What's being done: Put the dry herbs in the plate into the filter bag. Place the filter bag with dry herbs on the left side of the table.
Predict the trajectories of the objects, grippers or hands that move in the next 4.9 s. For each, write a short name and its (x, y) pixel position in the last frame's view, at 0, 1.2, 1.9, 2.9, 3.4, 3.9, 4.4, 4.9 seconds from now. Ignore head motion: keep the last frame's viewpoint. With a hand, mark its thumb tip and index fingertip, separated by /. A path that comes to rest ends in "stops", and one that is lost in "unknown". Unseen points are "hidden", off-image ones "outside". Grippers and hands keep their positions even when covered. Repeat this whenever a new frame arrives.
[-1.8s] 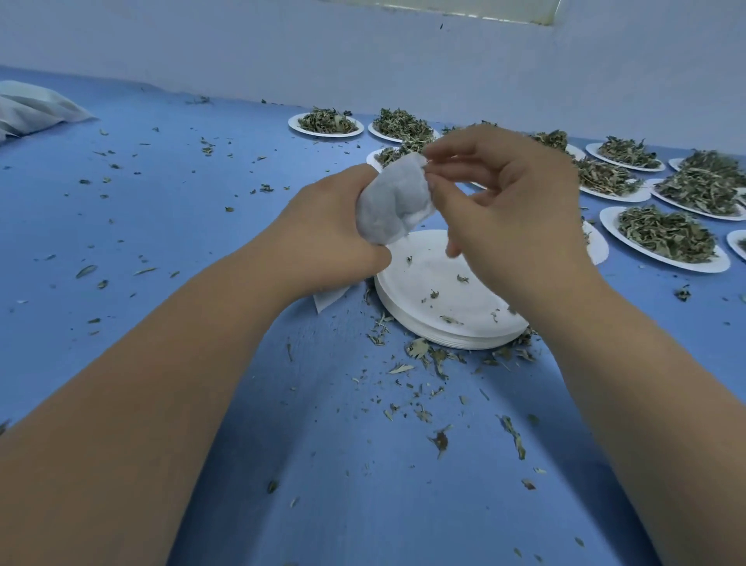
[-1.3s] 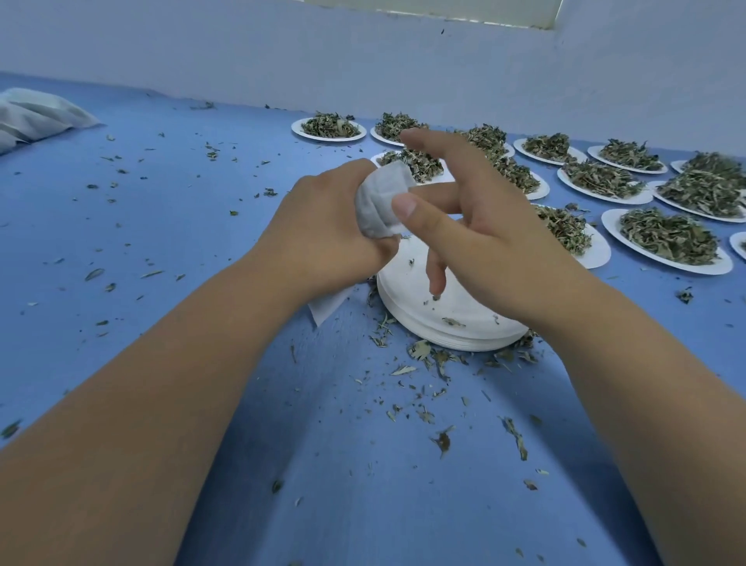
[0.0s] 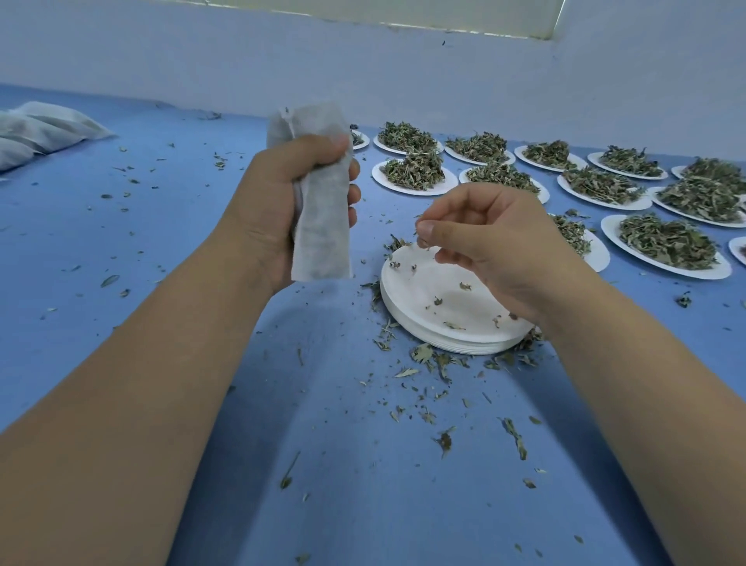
filled white filter bag: (319, 193) (381, 219) (383, 223) (37, 125) outside outside stops
white paper plate: (359, 141) (359, 141) (359, 141) (359, 141) (359, 141) (359, 141) (359, 141) (302, 123)
bunch of dry herbs: (356, 137) (356, 137) (356, 137) (356, 137) (356, 137) (356, 137) (356, 137) (302, 117)
left hand: (345, 148)/(350, 156) (396, 230)/(378, 222) (398, 235)/(396, 215) outside outside (63, 132)/(74, 128) (300, 142)/(312, 144) (291, 148)/(300, 148)
right hand: (420, 234)/(427, 225) (392, 223)/(395, 177) (414, 236)/(398, 188) outside outside (101, 120)/(112, 106) (373, 151)/(370, 143) (346, 145)/(341, 152)

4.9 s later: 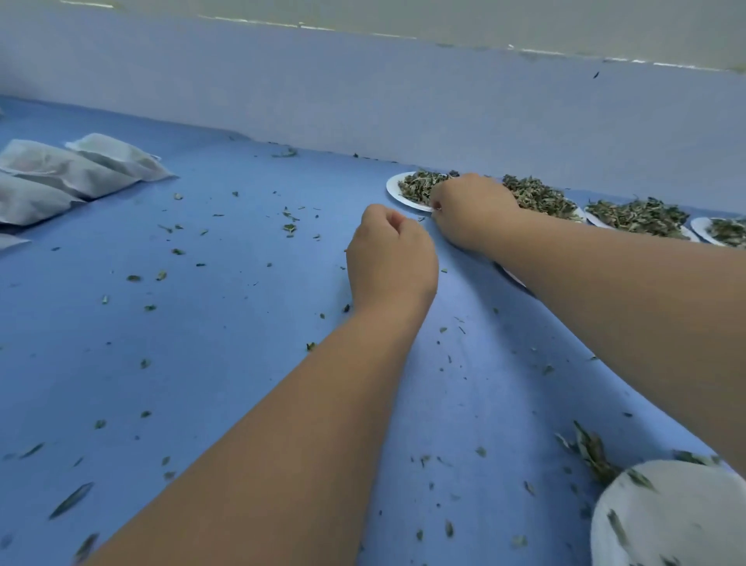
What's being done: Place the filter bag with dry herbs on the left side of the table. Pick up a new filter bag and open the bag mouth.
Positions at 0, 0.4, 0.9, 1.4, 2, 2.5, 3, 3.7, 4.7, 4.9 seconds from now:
white paper plate: (420, 194) (418, 204) (402, 331) (454, 464) outside outside stops
bunch of dry herbs: (422, 186) (421, 197) (398, 319) (453, 461) outside outside stops
left hand: (393, 224)/(405, 223) (380, 220)/(390, 210) (286, 288)/(302, 296) (264, 383)/(241, 432) outside/(594, 537) unknown
right hand: (456, 208)/(448, 216) (457, 217)/(459, 229) (460, 364)/(482, 396) outside unknown

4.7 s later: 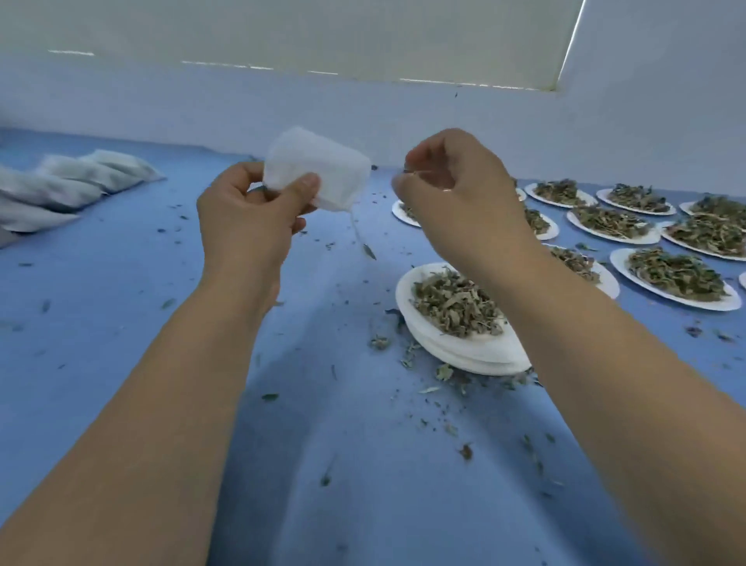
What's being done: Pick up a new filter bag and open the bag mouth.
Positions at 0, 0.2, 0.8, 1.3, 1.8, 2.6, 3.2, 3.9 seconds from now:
white drawstring filter bag: (317, 169) (283, 197) (286, 230) (203, 223) (306, 248) (323, 262) (332, 244) (346, 247)
left hand: (312, 176)/(290, 177) (286, 176)/(268, 178) (279, 190)/(270, 169) (165, 187)/(149, 183) (315, 210)/(299, 188) (306, 227)/(324, 216) (309, 248)/(330, 216) (348, 280)/(361, 207)
right hand: (402, 170)/(412, 157) (297, 221)/(307, 201) (337, 245)/(332, 245) (342, 250)/(327, 254) (326, 232)/(319, 224) (371, 241)/(337, 244) (356, 245)/(357, 236) (339, 250)/(340, 235)

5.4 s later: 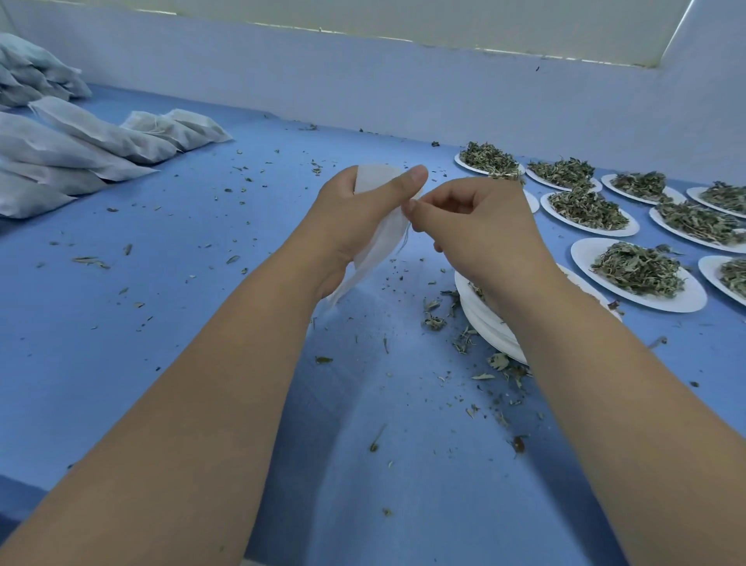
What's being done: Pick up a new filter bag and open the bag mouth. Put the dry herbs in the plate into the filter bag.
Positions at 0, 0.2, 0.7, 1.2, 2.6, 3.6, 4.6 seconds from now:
white drawstring filter bag: (379, 228) (372, 234) (396, 205) (409, 208) (483, 232) (511, 251) (501, 245)
bunch of dry herbs: (570, 290) (570, 290) (570, 290) (570, 290) (539, 287) (562, 285) (561, 291)
left hand: (424, 175)/(404, 193) (428, 175)/(395, 199) (431, 214)/(409, 151) (386, 239)/(404, 183) (449, 250)/(481, 216) (494, 270)/(499, 243) (485, 262)/(503, 231)
right hand: (411, 204)/(413, 221) (393, 230)/(391, 239) (434, 189)/(410, 175) (425, 189)/(424, 217) (543, 303)/(532, 264) (532, 254)/(567, 238) (550, 257)/(545, 238)

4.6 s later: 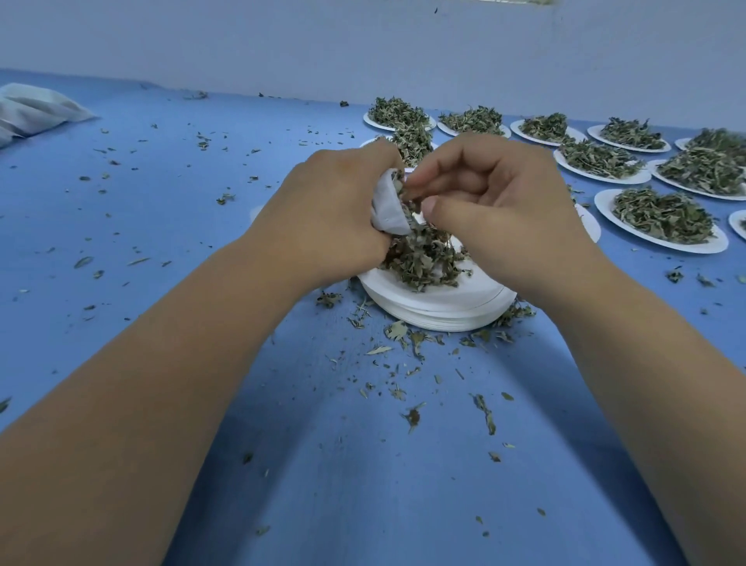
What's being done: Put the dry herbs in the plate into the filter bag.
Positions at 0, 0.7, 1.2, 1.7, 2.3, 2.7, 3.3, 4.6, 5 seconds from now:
white drawstring filter bag: (388, 204) (382, 194) (371, 182) (382, 197) (398, 210) (394, 198) (391, 195) (360, 185) (367, 201)
bunch of dry herbs: (422, 247) (417, 255) (417, 255) (417, 255) (417, 255) (417, 255) (417, 255) (409, 242) (443, 203)
left hand: (374, 225)/(387, 188) (375, 216)/(396, 155) (366, 201)/(380, 143) (371, 215)/(395, 148) (392, 227)/(423, 154) (390, 219)/(418, 120) (390, 213)/(415, 124) (334, 206)/(337, 194) (324, 215)/(341, 194)
right hand: (433, 210)/(418, 189) (457, 167)/(428, 126) (422, 206)/(407, 164) (434, 187)/(434, 181) (409, 216)/(403, 202) (427, 202)/(397, 189) (439, 203)/(395, 205) (403, 253)/(403, 220) (430, 205)/(431, 183)

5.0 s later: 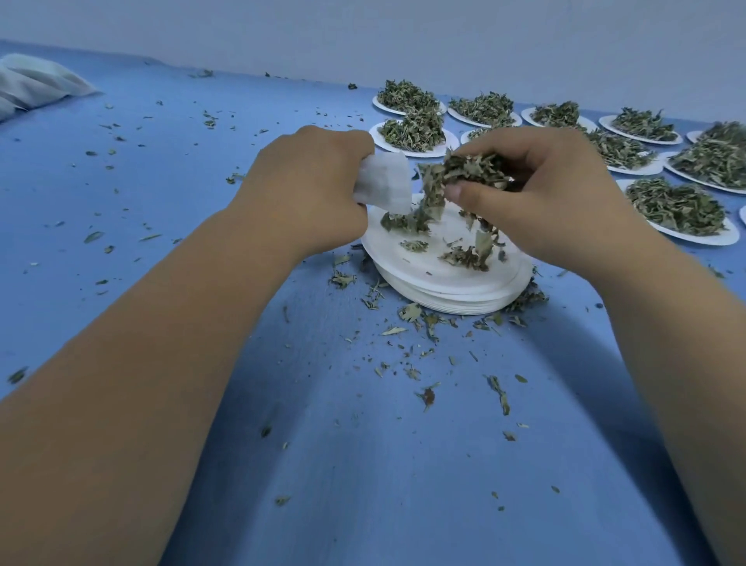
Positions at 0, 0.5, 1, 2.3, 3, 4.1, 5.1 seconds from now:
white drawstring filter bag: (382, 182) (415, 201) (419, 205) (418, 206) (420, 204) (438, 189) (429, 190)
bunch of dry herbs: (466, 181) (450, 189) (450, 205) (448, 210) (444, 194) (468, 189) (455, 193)
left hand: (338, 195)/(355, 174) (389, 217)/(384, 201) (391, 222)/(392, 204) (407, 226)/(408, 207) (403, 222)/(424, 200) (446, 211)/(439, 155) (436, 208)/(450, 152)
right hand: (448, 186)/(450, 164) (430, 210)/(440, 188) (443, 212)/(447, 197) (437, 193)/(447, 189) (440, 205)/(431, 181) (443, 197)/(434, 175) (449, 195)/(446, 171)

